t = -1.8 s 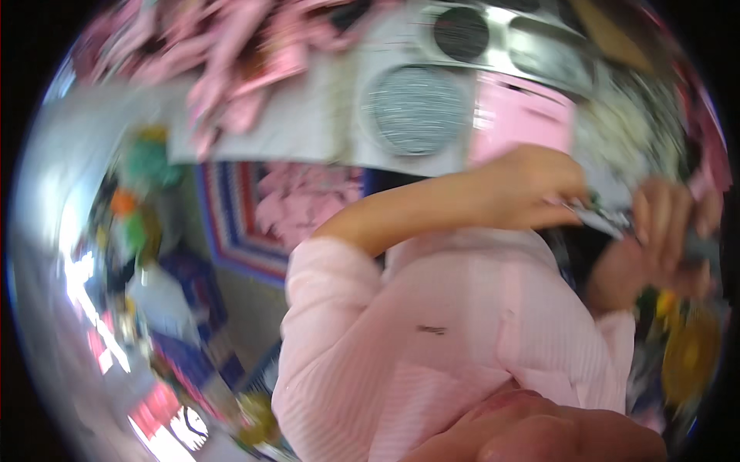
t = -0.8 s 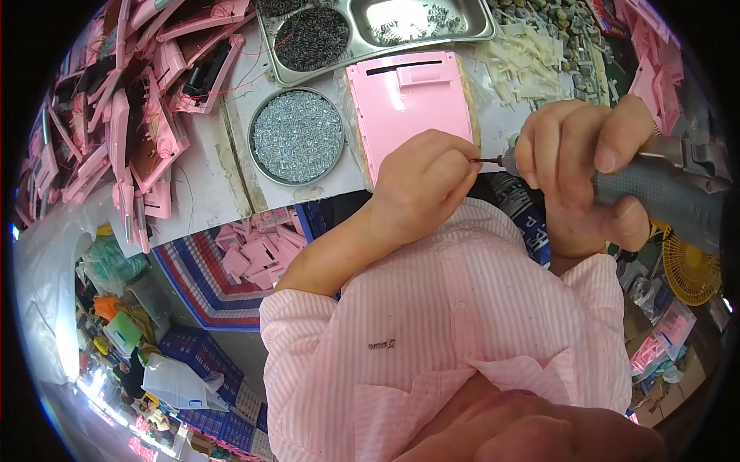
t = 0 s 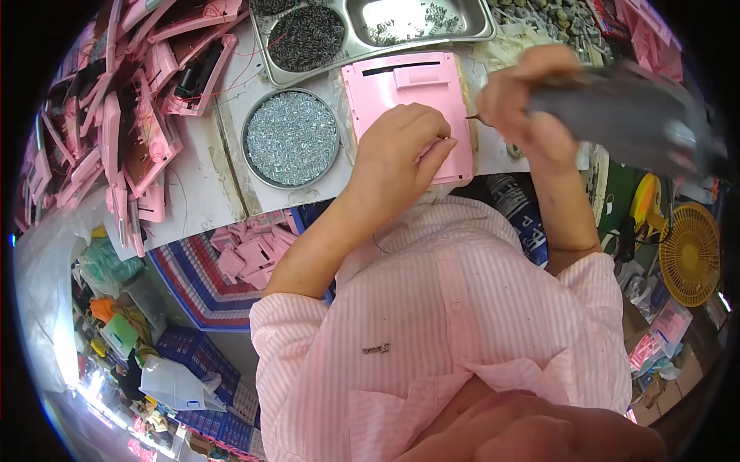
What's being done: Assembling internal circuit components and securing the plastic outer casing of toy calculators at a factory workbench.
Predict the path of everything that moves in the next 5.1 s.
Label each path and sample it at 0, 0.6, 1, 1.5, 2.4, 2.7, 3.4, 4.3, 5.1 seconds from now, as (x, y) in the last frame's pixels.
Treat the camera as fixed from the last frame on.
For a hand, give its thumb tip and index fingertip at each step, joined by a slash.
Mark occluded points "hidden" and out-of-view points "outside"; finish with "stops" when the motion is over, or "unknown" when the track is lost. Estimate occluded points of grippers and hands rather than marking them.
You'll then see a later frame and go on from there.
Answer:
grey electric screwdriver: (601, 115) (615, 76) (569, 28) (523, 23) (441, 97) (427, 92) outside (384, 42) (386, 51)
left hand: (451, 143)/(443, 137) (393, 104)/(380, 93) (307, 135)/(304, 133) (296, 126)/(290, 127) (363, 137)/(361, 136) (377, 144)/(367, 140) (367, 146)/(359, 147) (367, 124)/(357, 113) (328, 127)/(313, 129)
right hand: (533, 116)/(515, 72) (571, 72)/(556, 42) (486, 27)/(494, 24) (512, 59)/(465, 17) (477, 169)/(421, 86) (447, 173)/(410, 85) (345, 20)/outside (352, 103)/(334, 67) (326, 112)/(330, 84)

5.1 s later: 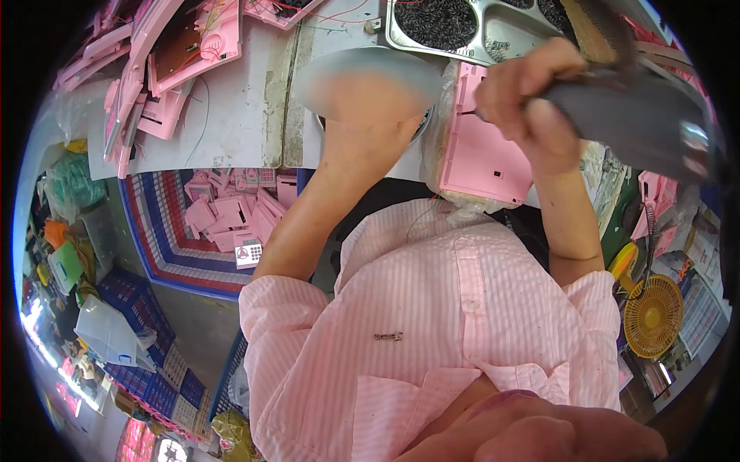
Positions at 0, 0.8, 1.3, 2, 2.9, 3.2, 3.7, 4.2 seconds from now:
grey electric screwdriver: (607, 113) (632, 161) (609, 253) (597, 253) (607, 263) (667, 271) (677, 218) hidden
closed pink calculator casing: (483, 139) (483, 139) (483, 139) (483, 139) (484, 139) (469, 172) (220, 223) hidden
left hand: (416, 107)/(402, 101) (372, 84)/(361, 84) (454, 190)/(457, 181) (456, 203)/(455, 178) (515, 109)/(518, 85) (433, 175)/(422, 143) (226, 223)/(203, 231) unknown
right hand: (534, 113)/(526, 88) (604, 168)/(583, 125) (595, 300)/(589, 231) (579, 286)/(571, 224) (534, 282)/(539, 226) (696, 326)/(703, 302) (681, 242)/(673, 189) (628, 140)/(675, 100)

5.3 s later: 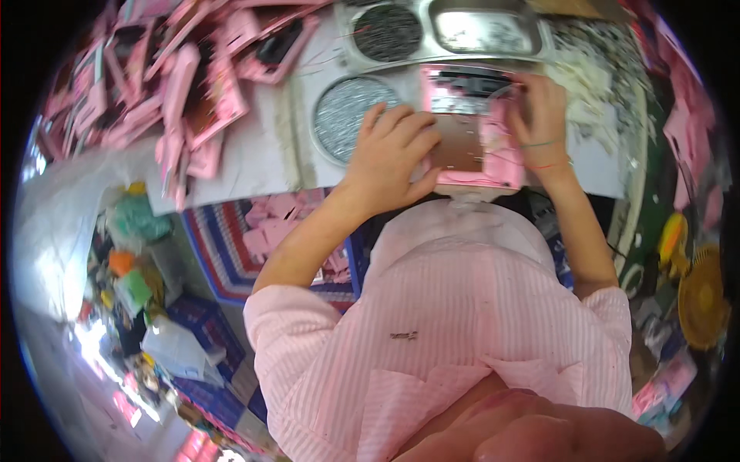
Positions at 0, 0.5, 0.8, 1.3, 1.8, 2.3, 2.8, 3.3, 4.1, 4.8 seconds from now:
small round black speaker: hidden hidden hidden hidden hidden hidden hidden hidden (512, 160) (490, 165)
left hand: (428, 166)/(434, 141) (510, 206)/(516, 185) (488, 223)/(500, 212) (427, 185)/(419, 186) (424, 181)/(417, 187) (430, 224)/(431, 216) (429, 195)/(430, 182) (431, 198)/(433, 185) (431, 193)/(433, 181) (429, 191)/(430, 180)
right hand: (515, 102)/(516, 75) (534, 240)/(526, 206) (503, 212)/(498, 179) (467, 199)/(462, 178) (489, 199)/(475, 177) (436, 192)/(439, 184) (578, 29)/(580, 18) unknown

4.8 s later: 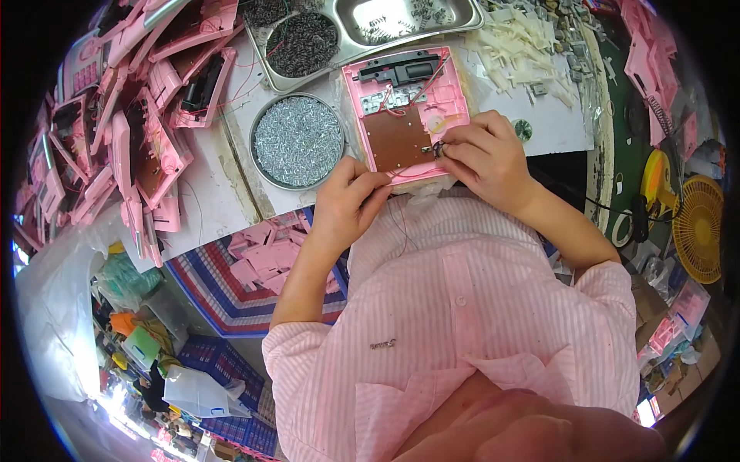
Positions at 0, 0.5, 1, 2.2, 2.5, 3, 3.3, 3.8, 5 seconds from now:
white plastic latch: hidden hidden (457, 16) (445, 53) (443, 61) (453, 142) (453, 169) (512, 115) (438, 119)
left hand: (386, 189)/(384, 178) (371, 19)/(362, 12) (432, 22)/(434, 3) (363, 7)/(376, 2) (368, 76)/(380, 69) (393, 134)/(406, 131) (420, 155)/(420, 151) (438, 133)/(434, 131) (423, 162)/(433, 148)
right hand: (447, 164)/(452, 152) (503, 76)/(499, 50) (451, 23)/(457, 32) outside (429, 31)/(422, 38) (451, 157)/(446, 126) (454, 178)/(443, 148) (519, 131)/(506, 100) (483, 101)/(478, 87)

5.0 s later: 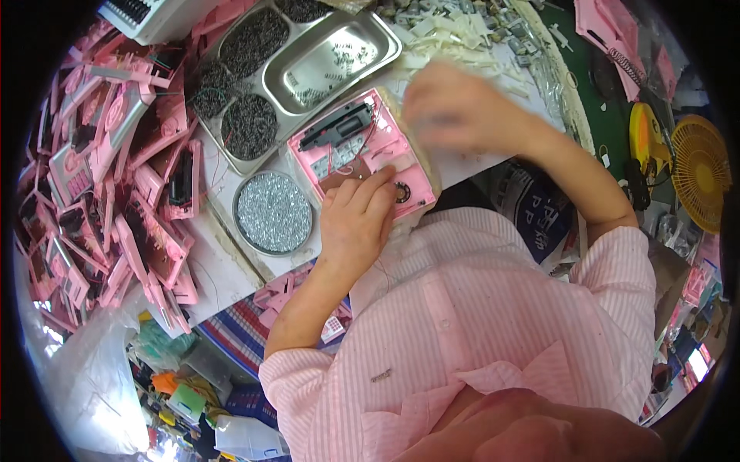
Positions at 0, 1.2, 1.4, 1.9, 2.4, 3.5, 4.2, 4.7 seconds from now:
small silver motor: hidden (479, 77) (510, 47) (532, 85) (481, 142) (428, 186) (424, 207) (415, 210)
left hand: (388, 203)/(391, 190) (469, 82)/(453, 81) outside outside (404, 111)/(405, 98) (414, 210)/(391, 173) (407, 219)/(402, 211) (393, 212)/(389, 207)
right hand: (424, 131)/(416, 117) (470, 97)/(462, 56) (502, 62)/(499, 25) (528, 101)/(522, 64) (498, 149)/(482, 128) (434, 206)/(413, 169) (428, 219)/(413, 185) (426, 218)/(413, 202)

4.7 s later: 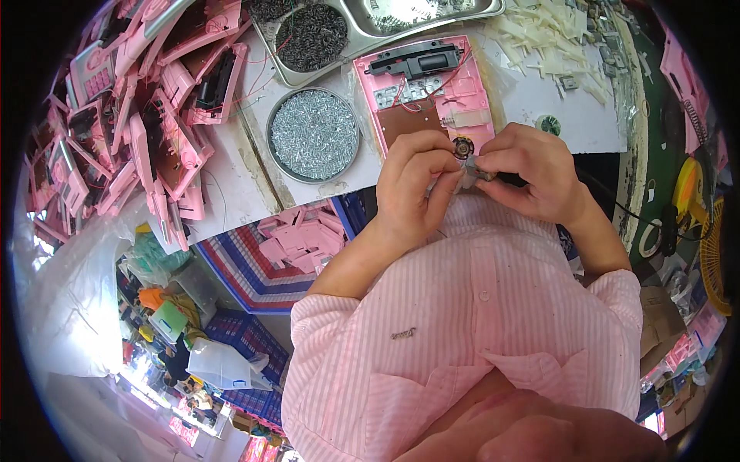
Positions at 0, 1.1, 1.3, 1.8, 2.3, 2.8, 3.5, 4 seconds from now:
small silver motor: (476, 171) (462, 85) (461, 85) (460, 86) (458, 86) (467, 85) stops
black soldering iron: (705, 179) (705, 179) (705, 179) (705, 179) (705, 179) (705, 179) (680, 187) (571, 145)
left hand: (450, 166)/(451, 158) (413, 93)/(411, 90) (413, 91)/(414, 84) (417, 117)/(421, 91) (454, 105)/(452, 71) (440, 99)/(437, 91) (455, 90)/(451, 82) (459, 98)/(456, 89)
right hand: (484, 183)/(480, 161) (474, 92)/(468, 72) (471, 91)/(467, 67) (442, 94)/(443, 86) (473, 95)/(475, 85) (550, 104)/(557, 97) (692, 193)/(690, 171) (544, 141)/(557, 126)

